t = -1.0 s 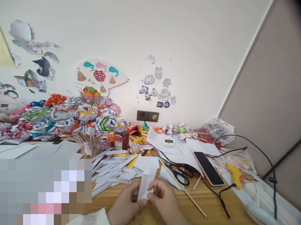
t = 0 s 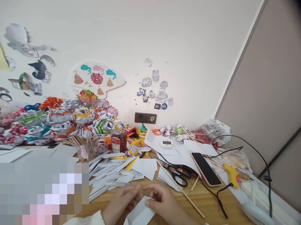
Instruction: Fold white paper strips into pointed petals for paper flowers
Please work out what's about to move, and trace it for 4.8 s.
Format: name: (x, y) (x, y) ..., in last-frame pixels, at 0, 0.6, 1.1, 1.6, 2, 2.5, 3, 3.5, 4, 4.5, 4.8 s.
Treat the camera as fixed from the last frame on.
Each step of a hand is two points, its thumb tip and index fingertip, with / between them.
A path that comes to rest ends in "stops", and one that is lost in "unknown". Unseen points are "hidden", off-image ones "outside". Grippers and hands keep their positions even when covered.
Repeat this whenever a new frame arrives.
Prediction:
white folded paper strip: (140, 213) (146, 207) (145, 212) (149, 219) (148, 216) (144, 216) (147, 211) (150, 213) (150, 213) (151, 211) (149, 213)
left hand: (144, 187)/(142, 200) (149, 195)/(140, 204) (149, 195)/(141, 206) (150, 200)/(143, 213) (149, 198)/(140, 209) (147, 193)/(138, 209) (144, 189)/(141, 201) (146, 194)/(141, 206) (146, 192)/(144, 205) stops
right hand: (145, 202)/(143, 192) (147, 194)/(148, 199) (147, 195)/(146, 202) (146, 196)/(146, 205) (148, 192)/(148, 202) (146, 198)/(145, 203) (150, 196)/(142, 191) (150, 195)/(143, 194) (149, 194)/(143, 193) (150, 193)/(144, 190) (151, 196)/(143, 196)

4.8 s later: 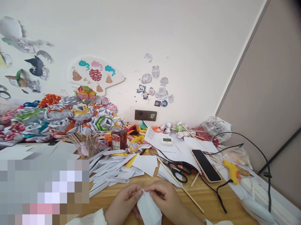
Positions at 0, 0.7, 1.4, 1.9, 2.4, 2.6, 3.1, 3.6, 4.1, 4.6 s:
white folded paper strip: (149, 209) (149, 212) (146, 215) (146, 215) (147, 212) (146, 202) (145, 189) (145, 189) (147, 190) (146, 193)
left hand: (146, 188)/(143, 199) (147, 190)/(142, 204) (145, 192)/(142, 206) (148, 193)/(142, 205) (149, 195)/(143, 200) (145, 186)/(138, 192) (142, 182)/(138, 188) (141, 181)/(140, 178) (142, 182)/(141, 184) (145, 187)/(142, 187)
right hand: (151, 191)/(143, 192) (148, 191)/(148, 198) (148, 197)/(152, 204) (148, 197)/(152, 204) (148, 193)/(150, 201) (150, 189)/(148, 193) (153, 183)/(152, 186) (154, 182)/(151, 180) (155, 182)/(151, 183) (155, 188)/(150, 183)

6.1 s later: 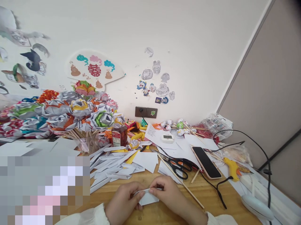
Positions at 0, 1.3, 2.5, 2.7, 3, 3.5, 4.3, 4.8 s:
white folded paper strip: (148, 197) (148, 194) (145, 194) (144, 185) (147, 184) (147, 182) (147, 186) (146, 189)
left hand: (147, 191)/(147, 197) (148, 187)/(142, 196) (148, 184)/(142, 187) (146, 183)/(141, 181) (144, 179)/(143, 181) (141, 177)/(143, 174) (144, 180)/(141, 182) (146, 186)/(144, 188)
right hand: (149, 190)/(149, 193) (157, 183)/(152, 183) (148, 197)/(145, 176) (150, 194)/(146, 182) (154, 189)/(150, 183) (155, 179)/(152, 176) (158, 181)/(151, 183) (154, 186)/(150, 187)

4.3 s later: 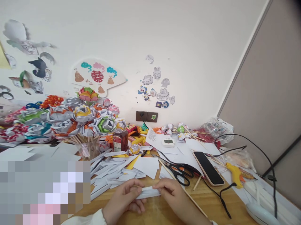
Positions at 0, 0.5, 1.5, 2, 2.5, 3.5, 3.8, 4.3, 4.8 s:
white folded paper strip: (149, 193) (147, 196) (149, 201) (148, 202) (149, 201) (148, 195) stops
left hand: (145, 186)/(142, 189) (148, 193)/(145, 195) (150, 196)/(148, 198) (148, 194)/(150, 202) (149, 197)/(146, 205) (147, 192)/(145, 193) (145, 191)/(144, 192) (147, 194)/(147, 193) (148, 193)/(148, 189)
right hand: (159, 188)/(153, 190) (155, 193)/(152, 194) (155, 196)/(151, 200) (155, 197)/(151, 200) (156, 196)/(150, 197) (154, 196)/(149, 194) (153, 194)/(148, 192) (152, 197)/(145, 199) (149, 197)/(144, 195)

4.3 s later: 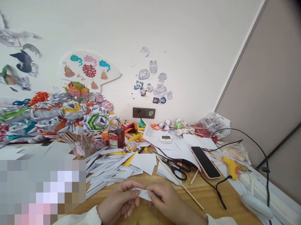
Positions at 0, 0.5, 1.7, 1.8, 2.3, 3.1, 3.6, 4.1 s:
white folded paper strip: (144, 194) (144, 192) (144, 183) (144, 186) (144, 199) (144, 195) (144, 187) hidden
left hand: (143, 191)/(143, 190) (145, 190)/(145, 186) (141, 184)/(134, 191) (142, 186)/(136, 192) (144, 200)/(141, 212) (138, 195)/(134, 203) unknown
right hand: (149, 193)/(142, 196) (146, 194)/(141, 191) (157, 182)/(158, 184) (156, 185)/(155, 183) (147, 201)/(145, 204) (152, 192)/(153, 197) (156, 186)/(151, 187) (164, 173)/(158, 170)

